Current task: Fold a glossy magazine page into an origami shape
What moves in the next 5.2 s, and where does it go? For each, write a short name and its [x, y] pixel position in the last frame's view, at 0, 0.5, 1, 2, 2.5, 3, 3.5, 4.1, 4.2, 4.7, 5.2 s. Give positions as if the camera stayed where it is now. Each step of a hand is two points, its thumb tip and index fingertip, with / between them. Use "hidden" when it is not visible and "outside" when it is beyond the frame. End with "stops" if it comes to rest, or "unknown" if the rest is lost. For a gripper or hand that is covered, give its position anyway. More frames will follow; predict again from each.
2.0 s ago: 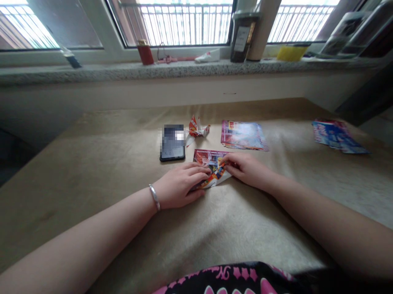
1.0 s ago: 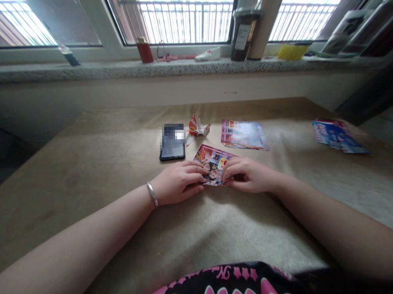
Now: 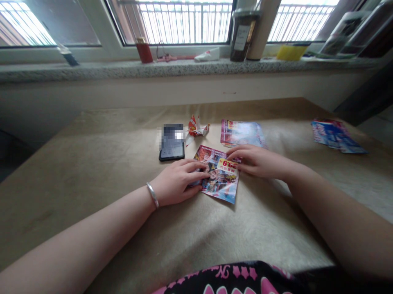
colorful glossy magazine page: [216, 172] [213, 172] [206, 169] [204, 166] [203, 165] stops
left hand: [201, 186]/[212, 176] [196, 176]/[205, 173] [206, 206]/[216, 182] [205, 189]/[201, 189] [201, 178]/[200, 182] [198, 176]/[196, 174] [197, 173]/[194, 171] [203, 179]/[204, 176] [203, 181]/[204, 177] [202, 182]/[202, 177] [203, 182]/[205, 174]
right hand: [234, 166]/[227, 163] [239, 170]/[225, 165] [230, 171]/[223, 169] [227, 175]/[223, 178] [227, 174]/[224, 176] [224, 175]/[215, 173] [222, 176]/[212, 176] [220, 175]/[211, 174] [221, 175]/[211, 174] [221, 174]/[214, 175] [221, 175]/[216, 176]

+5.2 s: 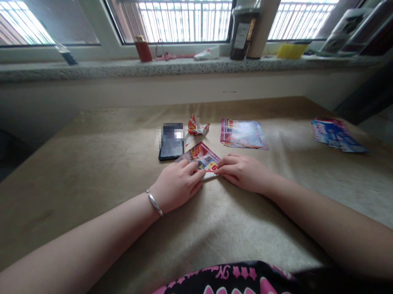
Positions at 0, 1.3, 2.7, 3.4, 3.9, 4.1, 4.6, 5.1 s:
left hand: [203, 181]/[205, 174] [202, 181]/[205, 175] [210, 194]/[213, 174] stops
right hand: [221, 174]/[216, 176] [221, 174]/[218, 176] [224, 173]/[222, 176] [225, 174]/[218, 177] [230, 173]/[228, 177] [233, 172]/[231, 175] [240, 170]/[239, 176] [239, 169]/[240, 173]

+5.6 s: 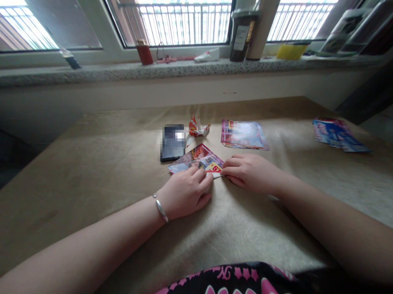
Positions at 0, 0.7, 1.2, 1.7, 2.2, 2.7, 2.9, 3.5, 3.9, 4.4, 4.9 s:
left hand: [210, 195]/[212, 178] [211, 194]/[219, 178] [201, 186]/[208, 184] [206, 189]/[212, 183] [210, 188]/[216, 181] [201, 184]/[205, 187] [198, 186]/[202, 188] [189, 187]/[191, 192] [184, 189]/[178, 195] [183, 186]/[180, 194] [197, 180]/[195, 179]

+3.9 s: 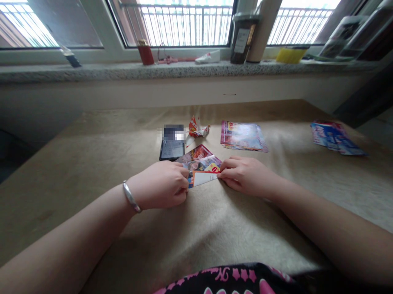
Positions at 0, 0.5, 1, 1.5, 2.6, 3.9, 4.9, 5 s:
left hand: [183, 190]/[177, 196] [182, 187]/[180, 195] [196, 181]/[194, 179] [196, 182]/[192, 180] [208, 197]/[214, 181] stops

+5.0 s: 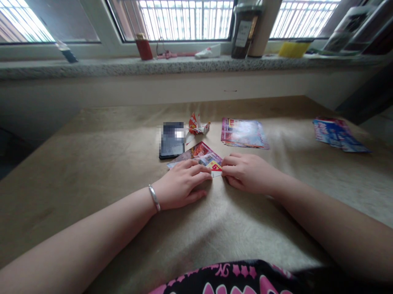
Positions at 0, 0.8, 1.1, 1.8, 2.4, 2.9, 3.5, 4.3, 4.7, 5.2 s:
colorful glossy magazine page: [203, 161] [203, 161] [203, 161] [199, 156] [205, 161] [211, 166] [210, 166] stops
left hand: [206, 193]/[213, 181] [204, 187]/[205, 185] [203, 179]/[204, 182] [201, 178]/[206, 169] [203, 184]/[212, 183] [205, 184]/[221, 178] [201, 179]/[204, 183] [200, 180]/[206, 179] [200, 180]/[211, 177] [201, 183]/[211, 182]
right hand: [228, 176]/[225, 177] [241, 172]/[242, 177] [241, 166]/[243, 170] [223, 171]/[219, 169] [221, 174]/[213, 165] [221, 169]/[214, 161] [223, 168]/[216, 157] [226, 164]/[224, 167] [228, 159]/[228, 168] [222, 170]/[217, 165]

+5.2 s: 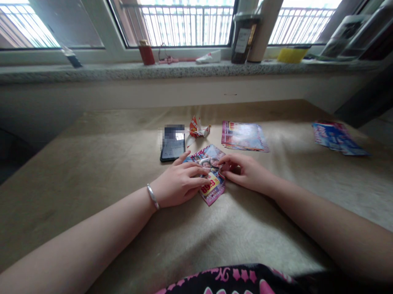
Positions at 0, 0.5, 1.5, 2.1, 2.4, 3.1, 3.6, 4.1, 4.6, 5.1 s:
left hand: [202, 186]/[212, 185] [203, 190]/[212, 189] [203, 188]/[216, 187] [205, 192]/[211, 187] [205, 192]/[213, 188] [205, 194]/[213, 194] [205, 192]/[214, 187] stops
right hand: [223, 173]/[217, 168] [226, 177]/[213, 170] [222, 176]/[216, 161] [227, 178]/[224, 179] [225, 173]/[224, 174] [222, 168]/[224, 170] [221, 169]/[225, 170] [220, 169]/[223, 169] [219, 169]/[220, 165] [221, 167]/[222, 165]

